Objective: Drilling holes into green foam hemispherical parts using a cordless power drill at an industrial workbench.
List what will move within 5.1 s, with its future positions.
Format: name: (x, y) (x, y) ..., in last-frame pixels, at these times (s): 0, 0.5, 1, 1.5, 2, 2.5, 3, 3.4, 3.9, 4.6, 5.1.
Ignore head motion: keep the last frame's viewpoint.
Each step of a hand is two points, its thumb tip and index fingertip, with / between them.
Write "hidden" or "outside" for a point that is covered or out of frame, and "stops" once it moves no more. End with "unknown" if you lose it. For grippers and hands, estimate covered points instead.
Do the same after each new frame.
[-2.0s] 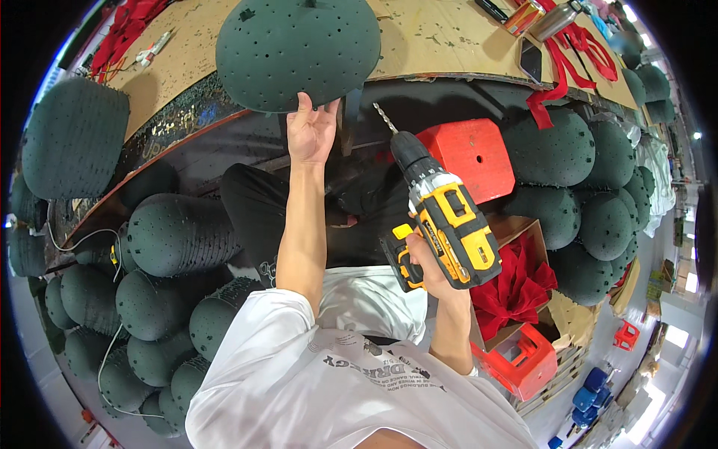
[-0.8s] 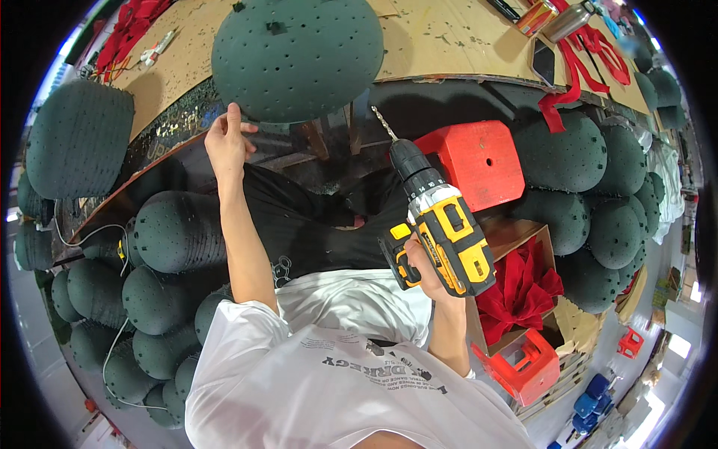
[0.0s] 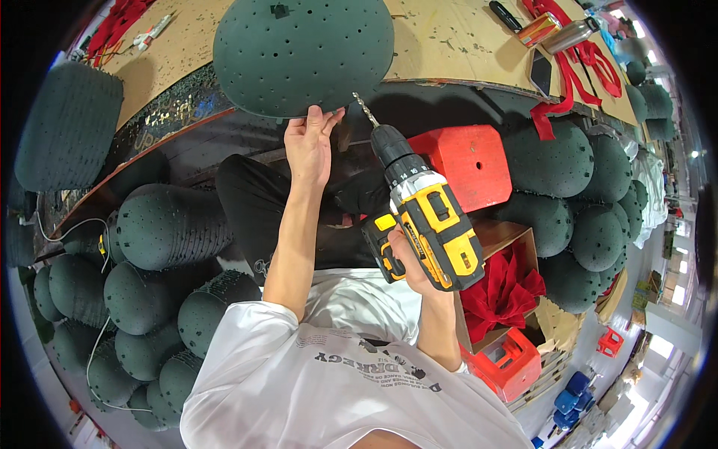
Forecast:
yellow and black cordless drill: (430, 217) (406, 203) (405, 202) (406, 204) (388, 178) (406, 212) (461, 244) (449, 237) (453, 237) (439, 232) (516, 49)
green perforated foam dome: (304, 49) (303, 53) (305, 54) (305, 58) (312, 62) (311, 59) (309, 57) (307, 59) (309, 55) (302, 55) (302, 57)
left hand: (314, 107)/(321, 102) (311, 113)/(317, 106) (310, 112)/(316, 101) (311, 112)/(315, 100) (327, 119)/(319, 111) (322, 116)/(319, 107) (321, 106)/(326, 79) (318, 106)/(319, 79) (305, 107)/(307, 76) (225, 96)/(252, 92) (238, 126)/(254, 132)
right hand: (388, 239)/(390, 222) (373, 228)/(373, 211) (374, 228)/(374, 210) (375, 228)/(374, 209) (356, 208)/(362, 183) (373, 246)/(377, 225) (432, 261)/(430, 250) (422, 258)/(421, 244) (423, 256)/(423, 237) (412, 249)/(409, 240) (479, 47)/(487, 33)

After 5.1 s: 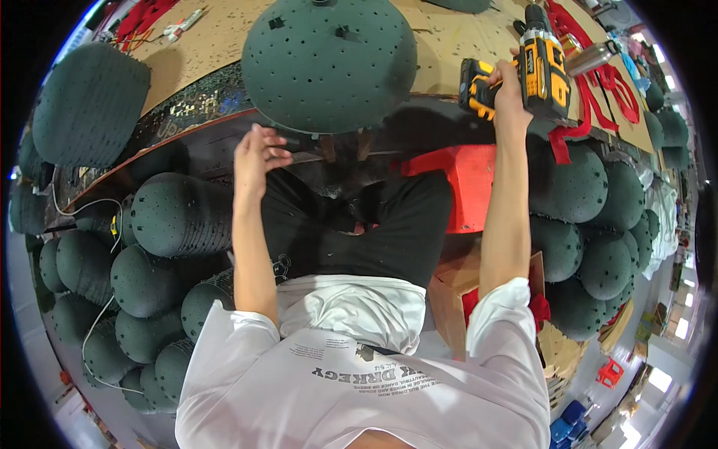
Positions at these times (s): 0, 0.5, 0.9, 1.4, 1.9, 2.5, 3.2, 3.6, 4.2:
yellow and black cordless drill: (535, 70) (517, 49) (517, 50) (514, 49) stops
green perforated foam dome: (329, 62) (329, 62) (329, 62) (326, 64) (331, 47) (326, 48) (334, 54) (326, 56) (210, 136)
left hand: (261, 126)/(275, 133) (329, 161)/(338, 141) (332, 163)/(341, 146) (308, 136)/(319, 135) (310, 117)/(319, 105) (298, 121)/(306, 111) (275, 25)/(276, 16) (318, 6)/(304, 10) (159, 76)/(151, 85)
right hand: (500, 66)/(508, 52) (491, 44)/(494, 36) (490, 43)/(494, 36) (486, 42)/(494, 41) (484, 42)/(491, 41) (484, 43)/(492, 41) (480, 43)/(488, 42) (481, 43)/(491, 40) (487, 43)/(490, 46)

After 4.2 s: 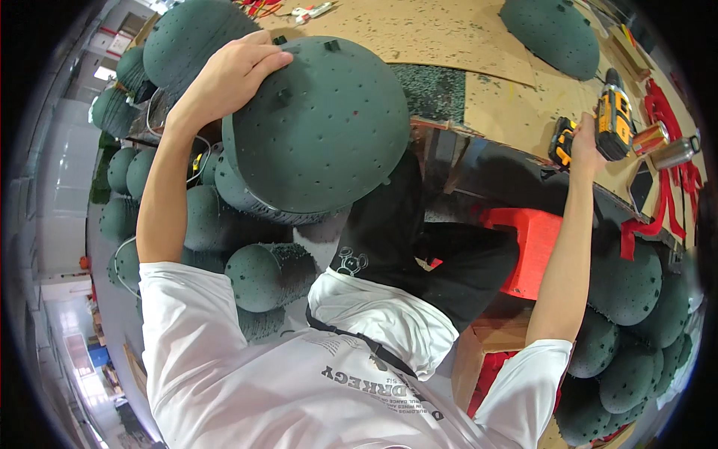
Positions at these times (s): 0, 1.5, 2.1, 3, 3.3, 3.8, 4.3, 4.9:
yellow and black cordless drill: (606, 123) (631, 145) (643, 143) (642, 142) (642, 142) (644, 148) (647, 151) (651, 148)
green perforated foam dome: (316, 123) (247, 281) (253, 279) stops
left hand: (284, 57)/(275, 61) (221, 284)/(223, 287) (231, 282)/(232, 286) (234, 282)/(234, 288) (236, 281)/(237, 290) (235, 279)/(238, 289) (228, 281)/(230, 289) (230, 286)/(231, 290)
right hand: (584, 114)/(586, 118) (615, 126)/(617, 122) (626, 131)/(625, 130) (625, 129)/(625, 130) (627, 131)/(625, 131) (631, 132)/(624, 132) (629, 134)/(628, 135) (636, 137)/(633, 139)

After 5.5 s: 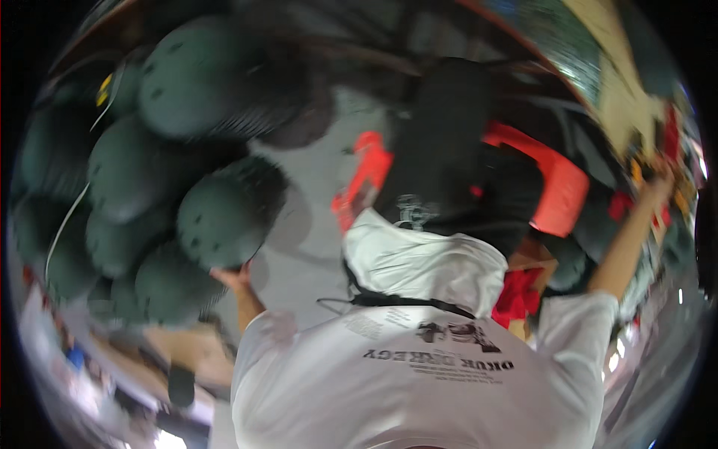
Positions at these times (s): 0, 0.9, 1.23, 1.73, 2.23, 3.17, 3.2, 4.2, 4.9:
yellow and black cordless drill: (666, 183) (659, 174) (654, 169) (655, 165) (654, 165) (653, 145) (655, 147) (648, 196) (562, 254)
green perforated foam dome: (222, 220) (251, 220) stops
green perforated foam dome: hidden hidden hidden hidden hidden (583, 4) (585, 9) (577, 28) (586, 39)
left hand: (207, 270)/(221, 260) (272, 213)/(282, 227) (274, 124)/(276, 102) unknown
right hand: (665, 165)/(662, 157) (651, 151)/(654, 148) (647, 144)/(650, 141) (647, 147)/(652, 144) (645, 147)/(648, 143) (645, 130)/(643, 130) (647, 131)/(645, 131) (639, 172)/(638, 167) (544, 244)/(556, 232)

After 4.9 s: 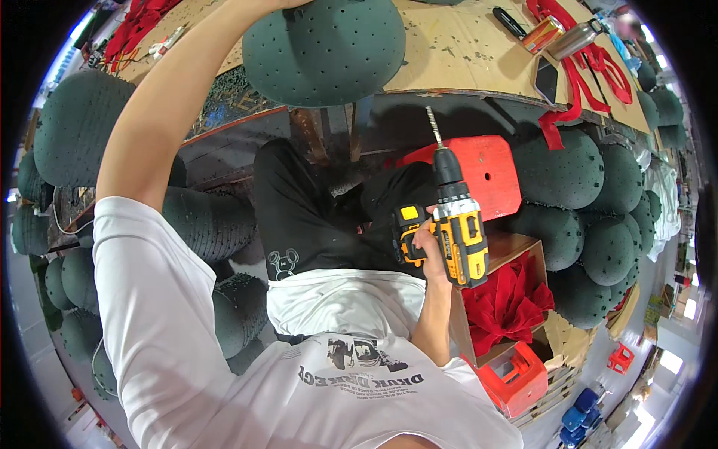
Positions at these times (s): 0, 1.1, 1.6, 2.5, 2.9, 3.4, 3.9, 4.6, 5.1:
yellow and black cordless drill: (454, 228) (398, 200) (399, 202) (378, 172) (390, 201) (428, 227) (419, 238) (434, 237) (423, 234)
left hand: outside outside outside outside outside outside (355, 90)/(326, 93) (279, 121)/(275, 124) (164, 144)/(158, 145)
right hand: (421, 232)/(427, 212) (372, 214)/(370, 204) (371, 213)/(372, 200) (354, 186)/(366, 165) (366, 208)/(372, 186) (397, 238)/(398, 228) (390, 247)/(392, 235) (405, 246)/(409, 230) (392, 244)/(395, 229)

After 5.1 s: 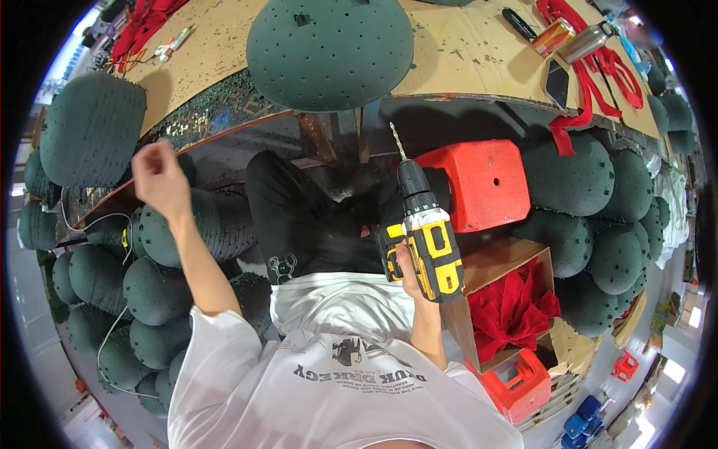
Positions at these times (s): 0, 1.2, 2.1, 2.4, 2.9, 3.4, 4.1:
yellow and black cordless drill: (429, 241) (451, 159) (440, 131) (398, 97) (524, 89) (528, 56) (522, 55)
left hand: (169, 148)/(164, 148) outside outside outside outside outside outside
right hand: (397, 251)/(400, 236) (411, 190)/(417, 171) (411, 178)/(413, 144) (391, 139)/(393, 101) (474, 132)/(482, 103) (503, 43)/(507, 41) (498, 48)/(503, 41)

